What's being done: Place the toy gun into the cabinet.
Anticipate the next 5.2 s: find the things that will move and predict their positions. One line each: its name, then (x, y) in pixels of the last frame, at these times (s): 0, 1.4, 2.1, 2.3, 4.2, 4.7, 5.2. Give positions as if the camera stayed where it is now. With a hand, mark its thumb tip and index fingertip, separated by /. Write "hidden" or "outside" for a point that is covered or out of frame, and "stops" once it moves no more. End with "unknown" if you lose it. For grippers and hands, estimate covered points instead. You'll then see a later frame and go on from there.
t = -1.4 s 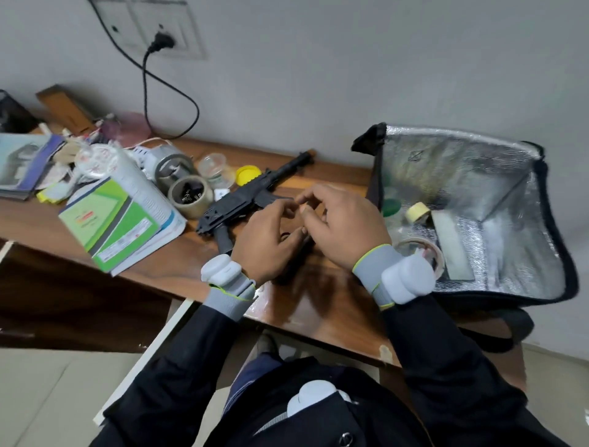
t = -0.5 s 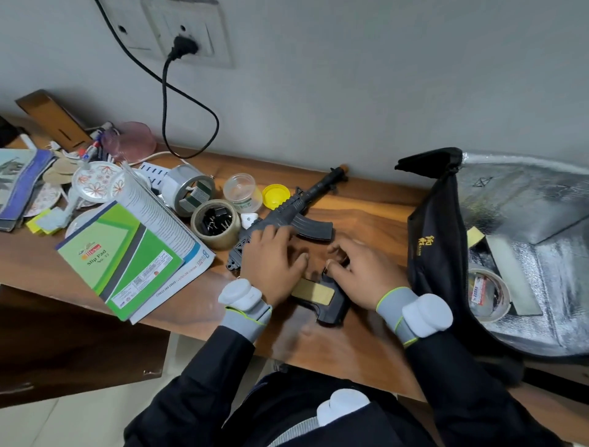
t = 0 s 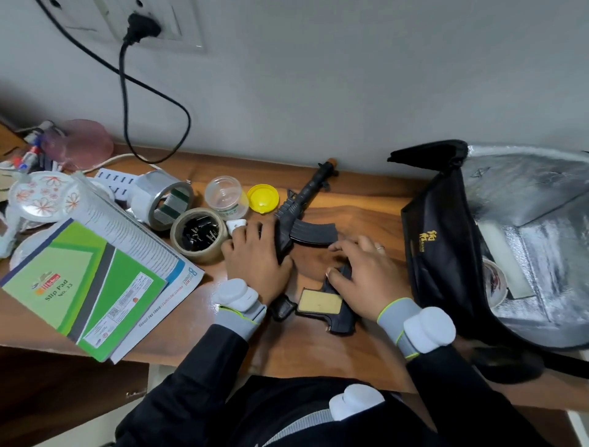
black toy rifle with orange tip: (286, 224) (297, 321) outside outside (304, 350) hidden hidden
toy pistol with tan grip: (333, 299) (365, 355) outside outside (321, 368) (320, 352) (318, 335)
left hand: (288, 255)/(270, 219) (307, 340)/(265, 297) outside outside (302, 346)/(286, 314) unknown
right hand: (331, 267)/(331, 248) (366, 329)/(377, 308) outside outside (329, 360)/(339, 349) unknown

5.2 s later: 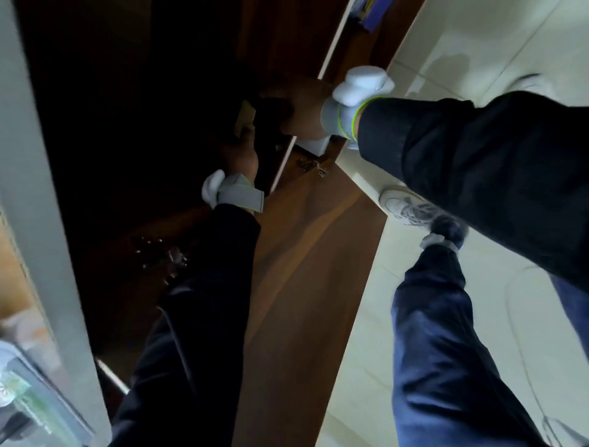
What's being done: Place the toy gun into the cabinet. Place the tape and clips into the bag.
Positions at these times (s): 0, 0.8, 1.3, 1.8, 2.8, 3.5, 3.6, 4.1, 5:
left hand: (244, 126)/(216, 133) (109, 387)/outside outside outside outside outside outside unknown
right hand: (277, 116)/(262, 90) (17, 377)/(70, 306) outside outside outside outside unknown

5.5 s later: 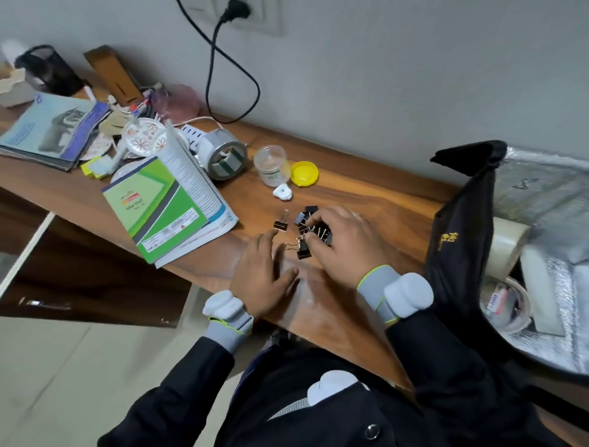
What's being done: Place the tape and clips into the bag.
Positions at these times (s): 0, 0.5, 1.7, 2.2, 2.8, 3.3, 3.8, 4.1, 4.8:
small white plastic piece: (283, 192) (283, 192) (542, 228) (515, 300) hidden hidden hidden hidden hidden
yellow round lid: (305, 173) (305, 173) (305, 173) (305, 173) (305, 173) (303, 177) (369, 172) (528, 209) (542, 298)
left hand: (296, 266)/(274, 228) (294, 198)/(283, 181) (542, 248)/(561, 219) (504, 239)/(514, 215) (305, 195)/(304, 187) (288, 199)/(286, 187) (349, 187)/(354, 173) (496, 225)/(500, 207) (451, 222)/(451, 193)
right hand: (310, 235)/(308, 225) (308, 209)/(310, 202) (545, 229)/(571, 226) (536, 249)/(537, 241) (313, 185)/(315, 181) (296, 186)/(304, 169) (355, 178)/(376, 163) (509, 213)/(546, 201) (460, 213)/(466, 200)

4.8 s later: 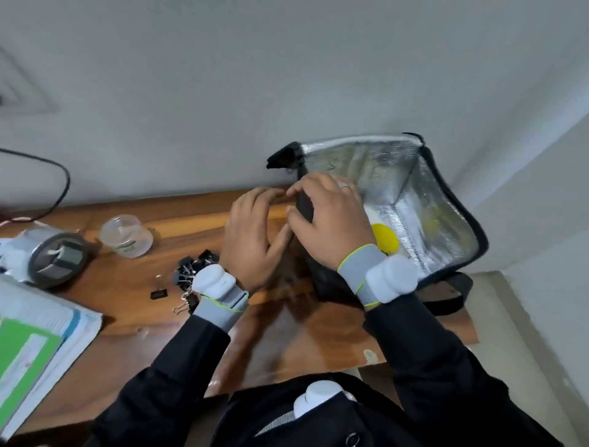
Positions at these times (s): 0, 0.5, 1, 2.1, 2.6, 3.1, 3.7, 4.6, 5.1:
small clear plastic jar: (126, 236) (126, 236) (140, 232) (176, 305) (161, 325) (172, 331) (182, 305) stops
translucent round jar lid: (120, 231) (120, 231) (135, 228) (169, 298) (212, 276) (247, 265) (247, 265) (247, 265) hidden
bunch of black binder clips: (191, 273) (191, 273) (191, 273) (191, 273) (191, 273) (191, 273) (192, 265) (176, 269) (176, 269)
left hand: (285, 221)/(277, 197) (154, 269)/(121, 245) (152, 246)/(126, 208) (199, 320)/(163, 280) (185, 342)/(152, 306) (198, 348)/(168, 308) (203, 323)/(176, 284) (206, 320)/(176, 284) (211, 323)/(176, 291)
right hand: (287, 211)/(288, 198) (176, 266)/(177, 256) (201, 288)/(205, 258) (160, 316)/(161, 284) (213, 290)/(211, 256) (209, 296)/(200, 261) (208, 269)/(198, 252) (172, 307)/(152, 296) (214, 278)/(204, 252)

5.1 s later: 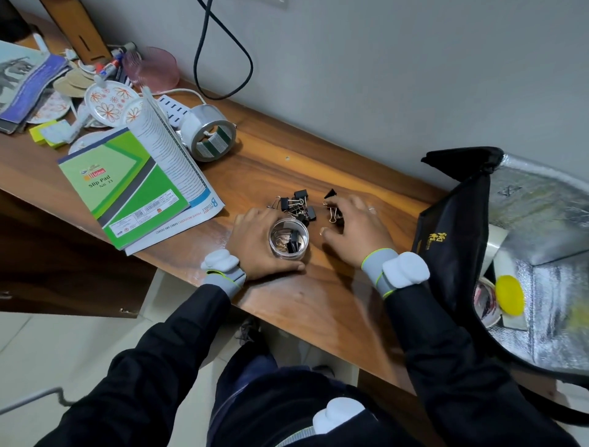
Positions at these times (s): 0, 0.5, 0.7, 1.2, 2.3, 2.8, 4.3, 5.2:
bunch of black binder clips: (308, 207) (292, 202) (292, 198) (292, 192) (320, 205) (313, 201) (286, 229) (281, 234)
left hand: (308, 267)/(290, 222) (301, 260)/(289, 218) (300, 258)/(288, 222) (301, 257)/(286, 220) (303, 265)/(290, 225) (304, 263)/(293, 221) (300, 257)/(290, 222) (302, 262)/(290, 223)
right hand: (325, 230)/(327, 202) (291, 218)/(287, 190) (293, 211)/(290, 196) (292, 202)/(291, 191) (320, 235)/(335, 193) (321, 219)/(320, 184) (285, 240)/(285, 220) (301, 216)/(295, 208)

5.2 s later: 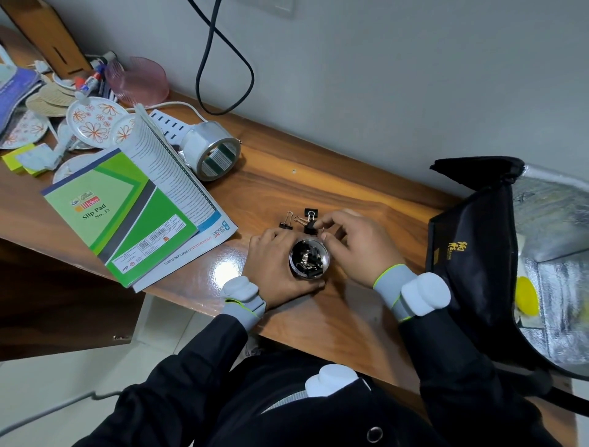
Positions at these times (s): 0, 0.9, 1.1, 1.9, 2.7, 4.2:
small black binder clip: (286, 224) (286, 224) (286, 224) (286, 224) (286, 224) (309, 252)
left hand: (327, 283)/(309, 242) (322, 286)/(298, 251) (323, 286)/(299, 250) (323, 282)/(303, 248) (320, 283)/(299, 248) (319, 286)/(291, 253)
right hand: (324, 236)/(316, 228) (311, 218)/(310, 211) (305, 237)/(305, 228) (312, 279)/(312, 266) (302, 253)/(311, 254) (315, 246)/(307, 240)

